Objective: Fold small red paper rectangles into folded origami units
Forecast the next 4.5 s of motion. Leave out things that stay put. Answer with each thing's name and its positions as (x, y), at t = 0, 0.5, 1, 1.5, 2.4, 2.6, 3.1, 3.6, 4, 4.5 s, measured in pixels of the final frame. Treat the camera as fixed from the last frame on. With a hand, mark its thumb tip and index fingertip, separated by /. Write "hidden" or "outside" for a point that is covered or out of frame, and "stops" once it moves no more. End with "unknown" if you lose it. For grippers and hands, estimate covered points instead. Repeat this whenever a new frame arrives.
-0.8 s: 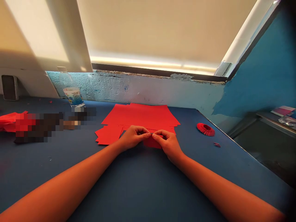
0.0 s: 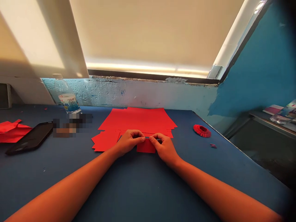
red paper piece: (146, 146) (145, 146) (152, 138) (149, 136) (144, 139) (146, 138) (148, 138) (146, 145) (146, 142) (148, 139)
left hand: (146, 139)/(146, 141) (147, 138)/(146, 142) (141, 130)/(140, 135) (143, 133)/(145, 128) (141, 132)/(141, 127) (144, 136)/(145, 130) (147, 138)/(148, 136) (148, 140)/(148, 142) (145, 136)/(145, 138) (143, 133)/(142, 136)
right hand: (151, 137)/(150, 141) (150, 136)/(150, 142) (159, 130)/(157, 136) (152, 137)/(157, 127) (150, 140)/(155, 135) (151, 140)/(152, 135) (150, 139)/(150, 137) (150, 140)/(149, 143) (154, 135)/(154, 139) (157, 133)/(156, 137)

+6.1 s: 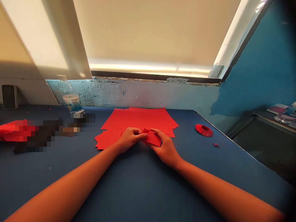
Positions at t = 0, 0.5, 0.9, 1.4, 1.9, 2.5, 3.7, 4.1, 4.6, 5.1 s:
red paper piece: (152, 138) (146, 143) (148, 145) (148, 152) (148, 153) (147, 155) (149, 136) (151, 141) (152, 142) (152, 138)
left hand: (148, 135)/(140, 139) (145, 136)/(136, 139) (145, 138)/(142, 133) (148, 141)/(150, 137) (148, 142)/(145, 139) (148, 142)/(145, 140) (149, 137)/(150, 129) (150, 137)/(151, 135) (151, 140)/(154, 136) (152, 139)/(151, 141)
right hand: (149, 144)/(149, 130) (156, 135)/(157, 125) (154, 138)/(154, 129) (152, 140)/(151, 133) (151, 141)/(151, 134) (151, 141)/(154, 136) (155, 136)/(157, 131) (154, 137)/(153, 131) (154, 135)/(154, 132) (153, 138)/(151, 138)

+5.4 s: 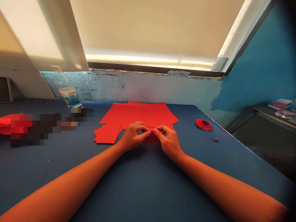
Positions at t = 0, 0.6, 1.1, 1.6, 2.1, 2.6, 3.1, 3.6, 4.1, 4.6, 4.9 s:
red paper piece: (152, 135) (152, 137) (153, 132) (150, 132) (149, 141) (150, 141) (147, 144) (149, 151) (150, 151) (149, 149) (148, 149)
left hand: (150, 132)/(150, 135) (146, 132)/(146, 136) (152, 138)/(148, 116) (148, 133)/(145, 117) (147, 133)/(149, 125) (149, 133)/(150, 135) (149, 134)/(148, 137) (149, 139)/(148, 142) (149, 139)/(149, 142) (148, 136)/(148, 140) (148, 139)/(145, 143)
right hand: (154, 130)/(154, 134) (158, 126)/(154, 129) (156, 127)/(159, 135) (156, 129)/(159, 124) (153, 134)/(153, 123) (154, 133)/(153, 129) (151, 134)/(148, 135) (150, 138)/(150, 142) (150, 138)/(151, 142) (150, 138)/(149, 139) (151, 136)/(149, 131)

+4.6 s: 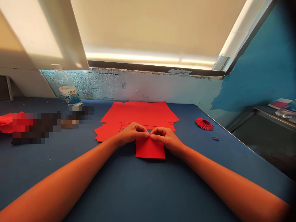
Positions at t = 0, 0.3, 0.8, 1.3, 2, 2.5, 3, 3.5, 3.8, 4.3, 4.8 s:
red paper piece: (150, 147) (149, 147) (149, 142) (147, 139) (152, 130) (150, 128) (160, 125) (156, 125) (153, 123) (148, 139) (144, 147)
small red paper rectangle: hidden hidden hidden hidden hidden hidden (142, 125) (153, 136) (152, 135) hidden hidden
small red paper rectangle: hidden hidden hidden hidden hidden hidden hidden hidden hidden (107, 132) (92, 123)
left hand: (150, 135)/(149, 138) (150, 138)/(147, 142) (150, 136)/(140, 139) (148, 129)/(141, 135) (147, 128)/(144, 135) (147, 127)/(145, 133) (145, 125)/(144, 130) (155, 132)/(152, 129) (154, 129)/(152, 124) (117, 126)/(107, 123) (95, 127)/(87, 130)
right hand: (151, 137)/(151, 138) (152, 135)/(151, 130) (152, 133)/(152, 128) (152, 134)/(154, 123) (156, 130)/(154, 125) (156, 126)/(153, 125) (160, 122)/(158, 120) (155, 127)/(151, 126) (156, 128)/(152, 128) (151, 135)/(149, 127) (152, 136)/(150, 128)

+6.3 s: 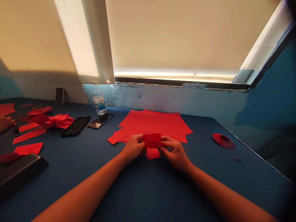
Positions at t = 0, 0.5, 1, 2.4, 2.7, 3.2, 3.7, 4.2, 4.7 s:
small red paper rectangle: (152, 141) (156, 142) (155, 142) (155, 144) (155, 143) (155, 143) (156, 145) (156, 147) (156, 150)
left hand: (152, 141)/(153, 142) (155, 142)/(154, 150) (153, 141)/(153, 151) (152, 139)/(154, 143) (153, 139)/(153, 144) (153, 139)/(153, 144) (152, 140)/(153, 147) (154, 142)/(154, 146) (155, 146)/(155, 149)
right hand: (159, 145)/(154, 146) (161, 141)/(164, 135) (162, 142)/(159, 146) (162, 140)/(160, 145) (162, 140)/(159, 143) (163, 140)/(160, 145) (163, 140)/(160, 140) (162, 141)/(160, 143) (160, 144)/(160, 148)

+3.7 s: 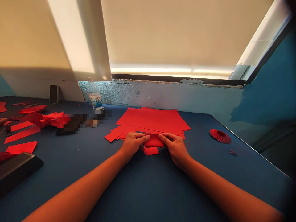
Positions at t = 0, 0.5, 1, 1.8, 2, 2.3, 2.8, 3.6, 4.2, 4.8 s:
small red paper rectangle: (154, 141) (154, 142) (153, 146) (151, 144) (149, 143) (150, 145) (153, 139) stops
left hand: (150, 136)/(151, 143) (152, 138)/(152, 142) (152, 142)/(153, 145) (153, 143)/(151, 146) (151, 142)/(148, 145) (151, 143)/(150, 146) (151, 139)/(150, 143) (150, 137)/(151, 140) (149, 135)/(149, 140) (146, 131)/(147, 139)
right hand: (161, 135)/(158, 136) (160, 137)/(158, 139) (158, 140)/(158, 144) (156, 140)/(155, 143) (155, 142)/(154, 145) (155, 144)/(154, 147) (159, 138)/(158, 142) (158, 139)/(157, 144) stops

